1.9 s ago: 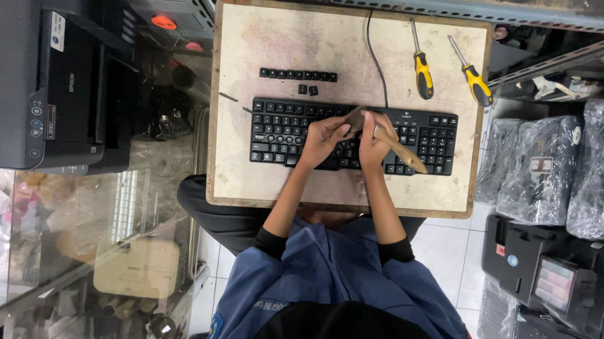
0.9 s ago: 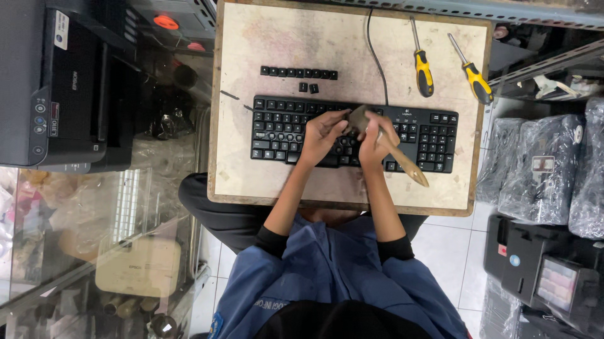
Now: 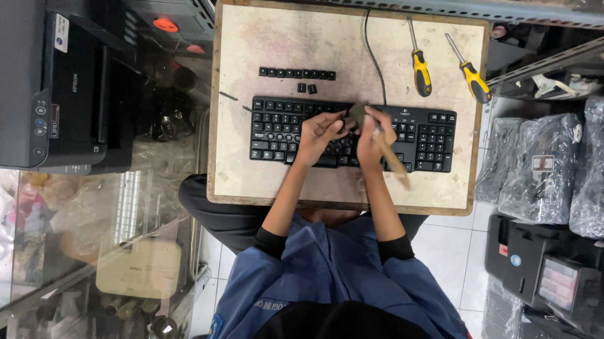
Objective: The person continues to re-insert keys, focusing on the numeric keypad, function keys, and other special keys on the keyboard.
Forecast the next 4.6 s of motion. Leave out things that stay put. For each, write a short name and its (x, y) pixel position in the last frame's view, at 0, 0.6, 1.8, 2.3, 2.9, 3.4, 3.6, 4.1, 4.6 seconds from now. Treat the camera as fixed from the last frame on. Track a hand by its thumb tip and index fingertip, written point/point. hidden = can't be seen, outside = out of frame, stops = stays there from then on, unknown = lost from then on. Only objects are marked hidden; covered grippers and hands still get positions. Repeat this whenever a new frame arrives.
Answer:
wooden-handled paintbrush: (381, 143) (395, 140) (380, 143) (383, 145) (382, 144) (392, 116) (405, 107) (415, 127) (415, 127)
black keycap: (343, 117) (352, 121) (343, 112) (349, 115) (347, 114) (343, 113) (340, 113) (354, 126) (358, 124)
left hand: (343, 121)/(347, 113) (351, 127)/(355, 120) (338, 117)/(344, 107) (344, 120)/(347, 108) (344, 120)/(348, 111) (340, 118)/(344, 106) (337, 118)/(339, 102) (353, 132)/(354, 119) (352, 129)/(356, 118)
right hand: (372, 115)/(368, 109) (370, 114)/(367, 132) (359, 116)/(354, 127) (360, 115)/(355, 126) (361, 116)/(356, 128) (360, 109)/(359, 126) (381, 123)/(390, 120) (371, 134)/(371, 124) (375, 145)/(377, 136)

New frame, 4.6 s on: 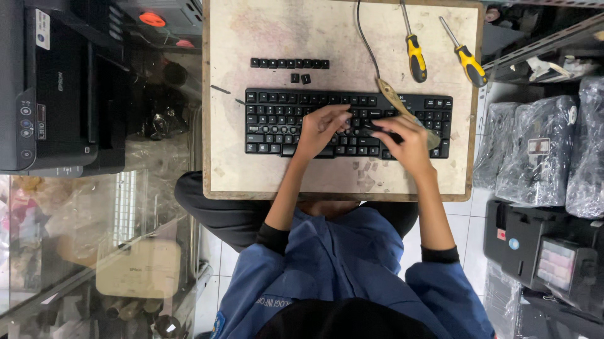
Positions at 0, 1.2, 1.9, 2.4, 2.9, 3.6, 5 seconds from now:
left hand: (345, 117)/(349, 106) (341, 113)/(349, 110) (365, 144)/(376, 129) (370, 156)/(369, 131) (364, 157)/(368, 133) (371, 149)/(369, 136) (373, 135)/(373, 127)

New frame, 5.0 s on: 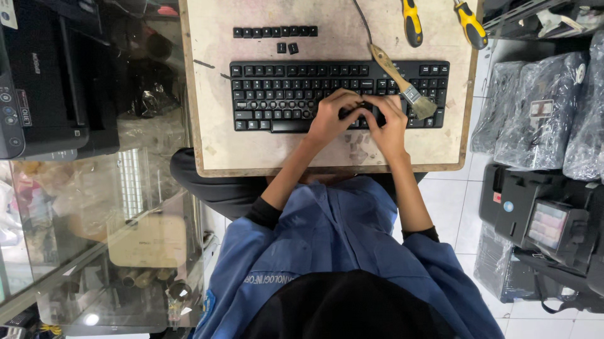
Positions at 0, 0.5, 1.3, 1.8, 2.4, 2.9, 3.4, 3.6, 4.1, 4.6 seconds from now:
left hand: (363, 108)/(364, 100) (356, 103)/(356, 90) (337, 90)/(347, 86) (339, 91)/(348, 88) (340, 91)/(349, 88) (372, 131)/(365, 99) (356, 111)/(362, 94) (353, 123)/(364, 100) (354, 129)/(362, 100) (281, 60)/(282, 47)
right hand: (363, 107)/(362, 97) (361, 109)/(362, 106) (365, 108)/(366, 101) (363, 106)/(364, 104) (361, 105)/(362, 104) (356, 128)/(365, 103) (358, 126)/(363, 105) (357, 127)/(363, 108) (355, 129)/(364, 105) (357, 126)/(365, 110)

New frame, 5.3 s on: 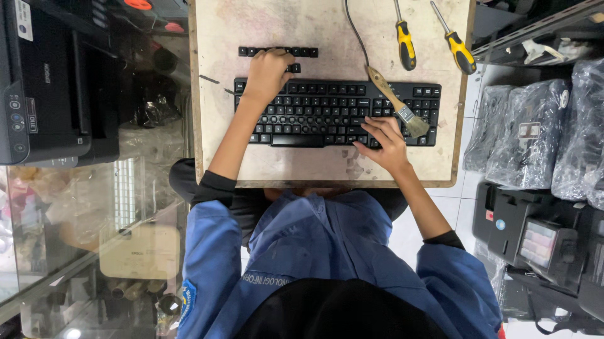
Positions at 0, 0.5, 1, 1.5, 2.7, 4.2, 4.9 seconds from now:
black keycap: (288, 68) hidden hidden hidden (311, 89) (333, 141) (314, 123)
black keycap: (296, 68) (299, 69) (298, 70) (299, 70) (310, 81) (334, 132) (314, 114)
left hand: (289, 76)/(291, 66) (293, 77)/(299, 67) (282, 70)/(296, 67) (277, 69)/(288, 71) (307, 89)/(314, 79) (329, 136)/(338, 128) (309, 118)/(318, 106)
right hand: (353, 140)/(362, 125) (353, 139)/(362, 126) (352, 140)/(362, 126) (353, 140)/(362, 126) (370, 123)/(372, 116) (336, 134)/(338, 124) (396, 105)/(400, 92)

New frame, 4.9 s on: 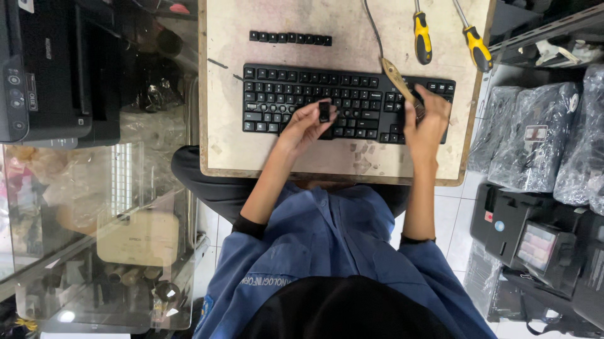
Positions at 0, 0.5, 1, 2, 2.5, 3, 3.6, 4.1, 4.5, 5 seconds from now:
wooden-handled paintbrush: (408, 94) (421, 104) (378, 117) (383, 114) (372, 127) (387, 118) (403, 127) (380, 125) (402, 123) (375, 127)
black keycap: (325, 117) (338, 104) hidden hidden hidden (338, 103) stops
black keycap: (325, 107) (338, 95) (336, 95) (339, 97) (336, 95) (339, 95) (337, 98) (336, 96) (342, 100) (338, 95)
left hand: (319, 111)/(329, 100) (334, 100)/(339, 86) (332, 101)/(336, 89) (337, 103)/(337, 98) (338, 101)/(337, 94) (337, 102)/(336, 95) (334, 103)/(335, 96) (336, 103)/(334, 94) (340, 105)/(338, 96) (337, 100)/(337, 92)
right hand: (410, 102)/(415, 88) (412, 107)/(416, 106) (359, 106)/(358, 103) (369, 103)/(367, 100) (357, 117)/(355, 108) (377, 108)/(373, 96) (393, 114)/(382, 114) (362, 113)/(352, 110) (388, 111)/(373, 109) (360, 115)/(355, 106)

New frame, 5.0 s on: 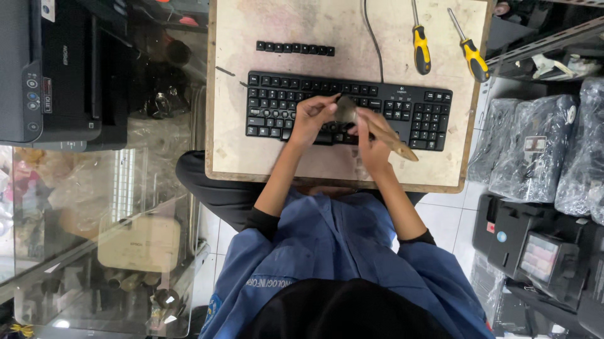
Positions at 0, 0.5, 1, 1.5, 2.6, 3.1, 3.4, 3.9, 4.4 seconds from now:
wooden-handled paintbrush: (376, 129) (385, 135) (425, 113) (417, 117) stops
black keycap: (339, 99) (341, 101) (347, 110) (355, 118) stops
left hand: (338, 104)/(338, 97) (339, 105)/(338, 95) (346, 114)/(346, 103) (355, 125)/(357, 111) (357, 125)/(355, 96) (343, 109)/(340, 100) stops
right hand: (360, 117)/(356, 109) (377, 122)/(373, 108) (440, 102)/(453, 108) (427, 118)/(431, 117) (353, 125)/(358, 121) (357, 121)/(357, 118) (358, 121)/(355, 119) (356, 120)/(355, 112) (356, 120)/(354, 113)

